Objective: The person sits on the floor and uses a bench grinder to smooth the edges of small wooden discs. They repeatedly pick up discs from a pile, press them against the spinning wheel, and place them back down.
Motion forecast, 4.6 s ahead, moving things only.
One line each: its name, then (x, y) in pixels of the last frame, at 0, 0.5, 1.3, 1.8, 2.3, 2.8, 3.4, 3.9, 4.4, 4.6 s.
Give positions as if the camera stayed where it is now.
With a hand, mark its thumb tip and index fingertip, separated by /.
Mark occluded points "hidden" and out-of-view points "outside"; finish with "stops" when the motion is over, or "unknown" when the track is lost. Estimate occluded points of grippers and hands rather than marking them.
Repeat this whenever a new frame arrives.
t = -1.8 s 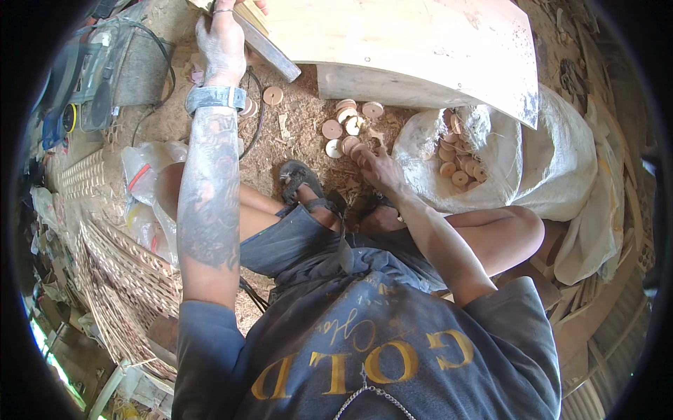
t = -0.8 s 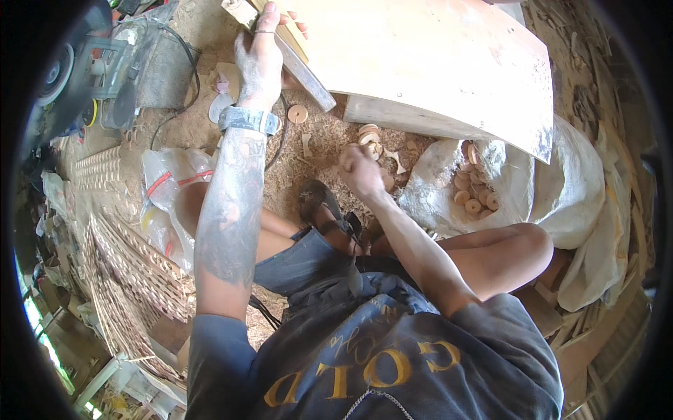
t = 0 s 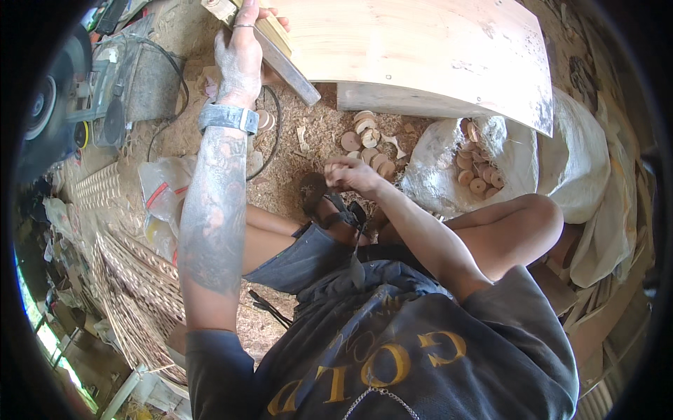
yellow-handled screwdriver: hidden (254, 79) (276, 151) (247, 166) (245, 168) (241, 171) (244, 174) (250, 179) (254, 183) (228, 188)
dark flat bar: (284, 67) (294, 152) (305, 182) (283, 205) (279, 205) (277, 204) (278, 201) (288, 206) (296, 211) (278, 235)
light wooden stick with a hole: (260, 26) (295, 88) (296, 136) (271, 150) (263, 154) (259, 157) (262, 158) (267, 162) (275, 168) (260, 207)
stack of wooden discs with a brown band: (336, 173) (467, 119) (390, 175) (402, 177) (398, 177) (388, 170) (367, 159) (350, 161) (291, 158) (214, 183)
left hand: (248, 1)/(266, 10) (315, 107)/(304, 111) (317, 175)/(294, 182) (295, 186)/(290, 186) (299, 186)/(282, 191) (294, 186)/(279, 193) (292, 184)/(283, 189) (299, 186)/(290, 194) (299, 182)/(300, 188) (229, 197)/(245, 187)
right hand: (324, 176)/(319, 164) (455, 139)/(452, 82) (372, 201)/(373, 150) (405, 199)/(394, 142) (379, 205)/(379, 148) (371, 192)/(365, 142) (344, 184)/(349, 130) (334, 151)/(342, 121) (290, 158)/(297, 130) (268, 168)/(275, 156)

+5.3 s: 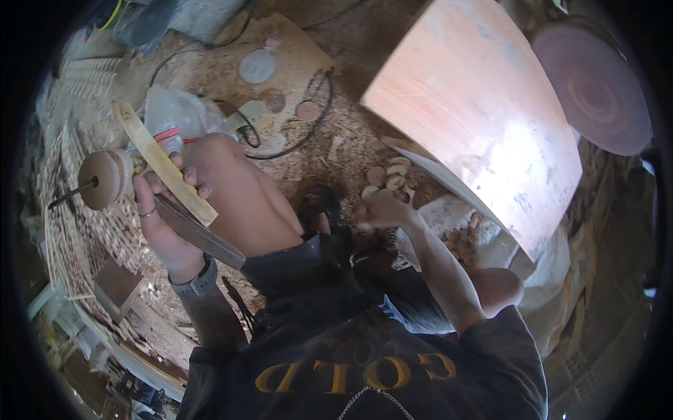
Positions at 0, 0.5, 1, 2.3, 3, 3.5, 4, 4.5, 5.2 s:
yellow-handled screwdriver: (137, 168) (185, 145) hidden (306, 183) (280, 178) (276, 181) (327, 181) (341, 199) (406, 210)
dark flat bar: (198, 231) (235, 235) (271, 236) (321, 256) (298, 245) (294, 245) (326, 241) (340, 263) (396, 283)
light wooden stick with a hole: (165, 166) (223, 152) (280, 166) (341, 193) (313, 190) (310, 196) (352, 197) (366, 232) (502, 283)
stack of wooden discs with a brown band: (106, 178) (144, 147) (215, 138) (351, 185) (326, 176) (323, 182) (370, 199) (369, 198) (442, 207)
stack of pale wooden discs: (393, 215) (393, 215) (388, 205) (383, 193) (375, 193) (383, 196) (451, 285) (405, 211) (490, 233)
single wooden disc: hidden (421, 200) (439, 226) (439, 226) (439, 226) (439, 226) hidden hidden hidden
left hand: (137, 186)/(158, 190) (176, 162)/(205, 179) (238, 159)/(264, 177) (347, 214)/(342, 213) (326, 204)/(317, 206) (322, 211)/(314, 208) (359, 224)/(335, 214) (370, 229)/(368, 223) (440, 237)/(419, 243)
right hand: (363, 211)/(367, 203) (433, 200)/(423, 194) (380, 214)/(397, 199) (370, 193)/(379, 174) (369, 194)/(367, 182) (372, 192)/(377, 180) (432, 270)/(446, 240) (462, 273)/(475, 229) (480, 316)/(499, 280)

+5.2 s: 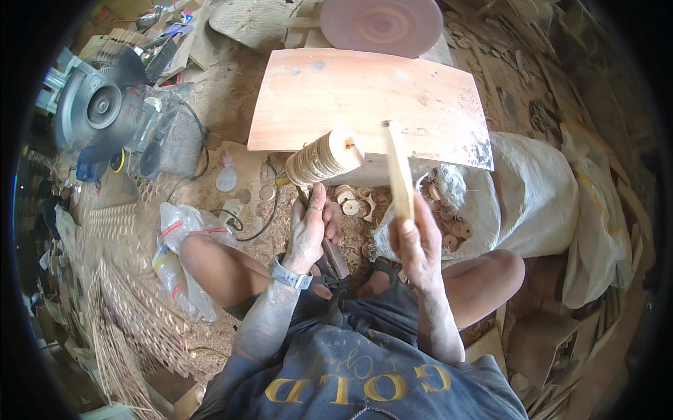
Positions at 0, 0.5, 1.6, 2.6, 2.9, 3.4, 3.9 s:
yellow-handled screwdriver: (283, 180) (279, 164) (372, 55) stops
dark flat bar: (326, 241) (326, 229) (398, 96) stops
light wooden stick with a hole: (400, 178) (397, 178) (450, 59) (447, 57) stops
stack of wooden discs with a brown band: (306, 166) (320, 154) (403, 50) stops
stack of pale wooden discs: (338, 152) (363, 147) (428, 46) stops
left hand: (319, 184)/(325, 204) (330, 176)/(327, 187) (408, 68)/(404, 73) stops
right hand: (406, 218)/(406, 183) (400, 211)/(406, 179) (443, 73)/(448, 77) stops

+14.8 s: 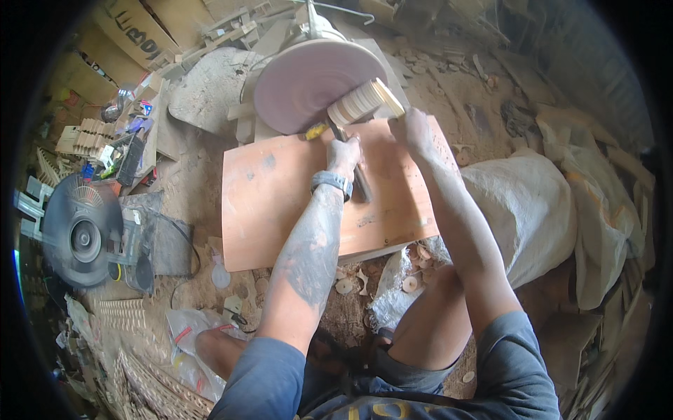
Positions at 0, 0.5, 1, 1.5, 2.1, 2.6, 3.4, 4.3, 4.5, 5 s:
yellow-handled screwdriver: (318, 130) (289, 163) (223, 267) (214, 321) (216, 318) (184, 355) (157, 402) (225, 296) hidden hidden
dark flat bar: (354, 166) (330, 205) (270, 308) (264, 355) (264, 355) (234, 375) (194, 398) (254, 325) (222, 304) (239, 249)
light wooden stick with a hole: (391, 100) (397, 152) (370, 240) (355, 274) (346, 288) (344, 282) (319, 299) (255, 313) (236, 303) (247, 243)
stack of wooden discs with a brown band: (342, 111) (333, 146) (288, 241) (263, 299) (266, 302) (194, 332) hidden hidden hidden hidden
stack of pale wooden discs: (367, 98) (369, 137) (336, 232) (304, 285) (304, 293) (206, 312) hidden hidden hidden hidden
left hand: (358, 134)/(360, 144) (338, 177)/(333, 189) (278, 281)/(285, 282) (246, 320)/(274, 311) (238, 321)/(273, 301) (179, 348)/(211, 343) (161, 379)/(161, 372) (259, 319)/(262, 305) (223, 291)/(228, 281) (216, 211)/(229, 214)
right hand: (396, 119)/(399, 118) (385, 170)/(390, 174) (341, 252)/(354, 265) (333, 276)/(326, 278) (328, 287)/(324, 289) (327, 281)/(314, 251) (308, 327)/(308, 305) (274, 333)/(274, 306) (327, 300)/(327, 282) (419, 288)/(424, 286)

